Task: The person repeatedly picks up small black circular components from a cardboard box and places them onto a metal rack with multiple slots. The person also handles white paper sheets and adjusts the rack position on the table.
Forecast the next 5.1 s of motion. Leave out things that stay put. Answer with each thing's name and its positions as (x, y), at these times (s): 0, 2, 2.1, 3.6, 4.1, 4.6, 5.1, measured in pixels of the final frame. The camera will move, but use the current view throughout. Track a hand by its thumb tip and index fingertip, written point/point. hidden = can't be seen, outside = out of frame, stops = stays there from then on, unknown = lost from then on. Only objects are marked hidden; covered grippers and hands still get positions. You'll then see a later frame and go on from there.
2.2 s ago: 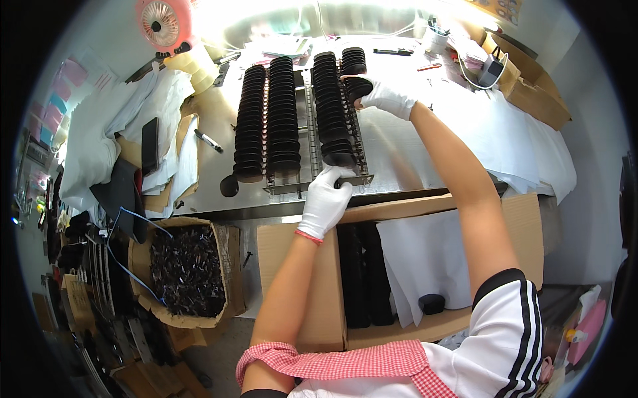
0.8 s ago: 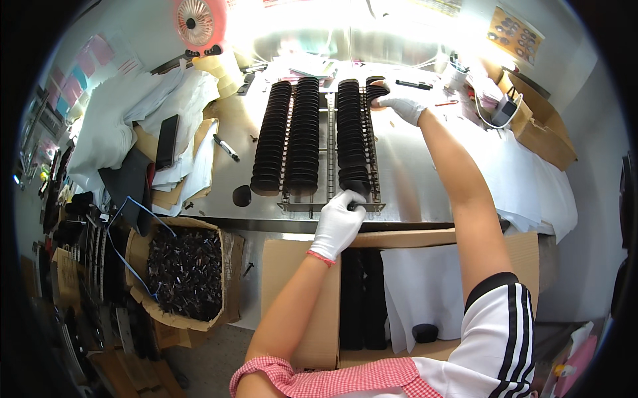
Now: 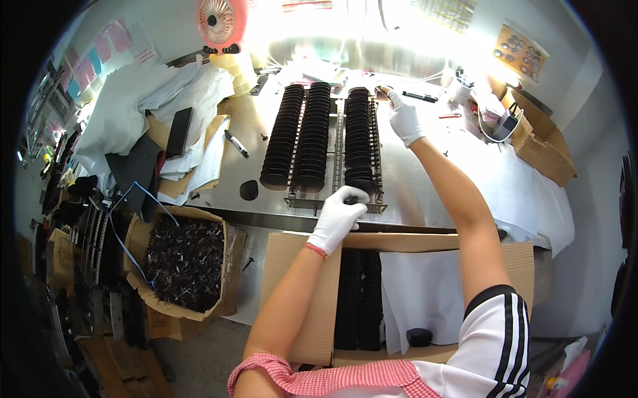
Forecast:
stack of dark lenses: (352, 200) (418, 312) (413, 316) (419, 328) stops
stack of dark lenses: (309, 176) (309, 176) (309, 176) (311, 171) (294, 189) (291, 231) (332, 205)
left hand: (363, 207)/(366, 200) (412, 281)/(417, 277) (409, 282)/(413, 272) (301, 193)/(298, 185) (306, 195)/(305, 185) (295, 200)/(305, 199) (338, 207)/(339, 200)
right hand: (390, 105)/(381, 87) (421, 309)/(417, 294) (418, 319)/(410, 306) (310, 176)/(324, 149) (311, 183)/(300, 157) (309, 234)/(291, 206) (313, 148)/(313, 122)

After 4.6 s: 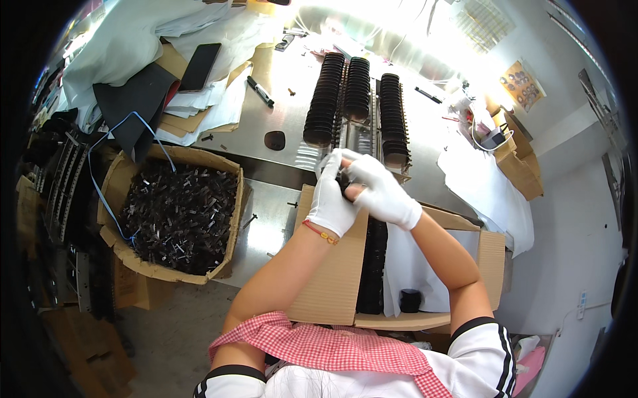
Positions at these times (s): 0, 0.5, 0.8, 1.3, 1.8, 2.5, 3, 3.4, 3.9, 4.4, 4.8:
stack of dark lenses: (346, 183) (365, 169) (366, 169) (367, 159) (368, 165) (369, 165) (366, 150) (366, 164) (366, 169) (370, 167) (365, 156)
small bunch of dark lenses: hidden hidden hidden hidden (355, 62) (355, 62) (355, 62) (356, 65) (351, 69) (358, 65) (387, 107)
left hand: (333, 157)/(344, 158) (360, 173)/(360, 167) (361, 173)/(365, 166) (355, 130)/(357, 128) (370, 166)/(368, 161) (370, 168)/(370, 161) (351, 122)/(353, 122) (371, 165)/(367, 165) (371, 174)/(368, 168) (374, 171)/(370, 165) (373, 151)/(364, 137)
right hand: (352, 190)/(337, 161) (346, 114)/(346, 91) (348, 116)/(341, 92) (368, 162)/(359, 147) (354, 85)/(363, 71) (348, 93)/(344, 73) (368, 146)/(353, 131) (352, 71)/(365, 56) (346, 77)/(351, 56) (360, 67)/(357, 58) (384, 116)/(380, 104)

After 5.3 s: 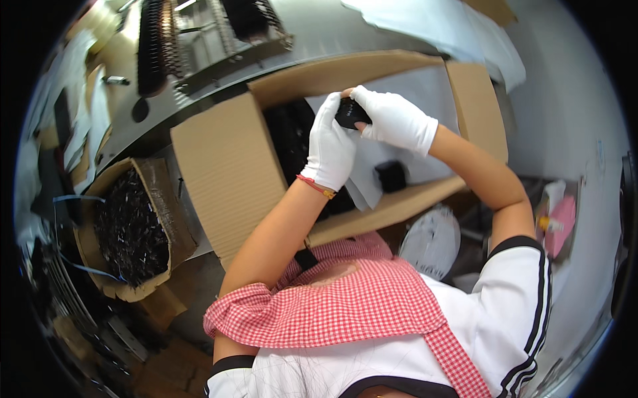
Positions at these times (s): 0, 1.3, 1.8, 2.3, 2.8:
stack of dark lenses: (151, 83) (161, 75) (158, 75) (215, 53) (218, 56)
left hand: (328, 98)/(345, 94) (173, 79)/(157, 74) (162, 85)/(156, 86) (162, 60)/(146, 46) (177, 47)/(171, 42)
right hand: (358, 127)/(348, 100) (218, 80)/(210, 70) (197, 102)/(199, 37) (208, 64)/(193, 42) (217, 66)/(196, 46)

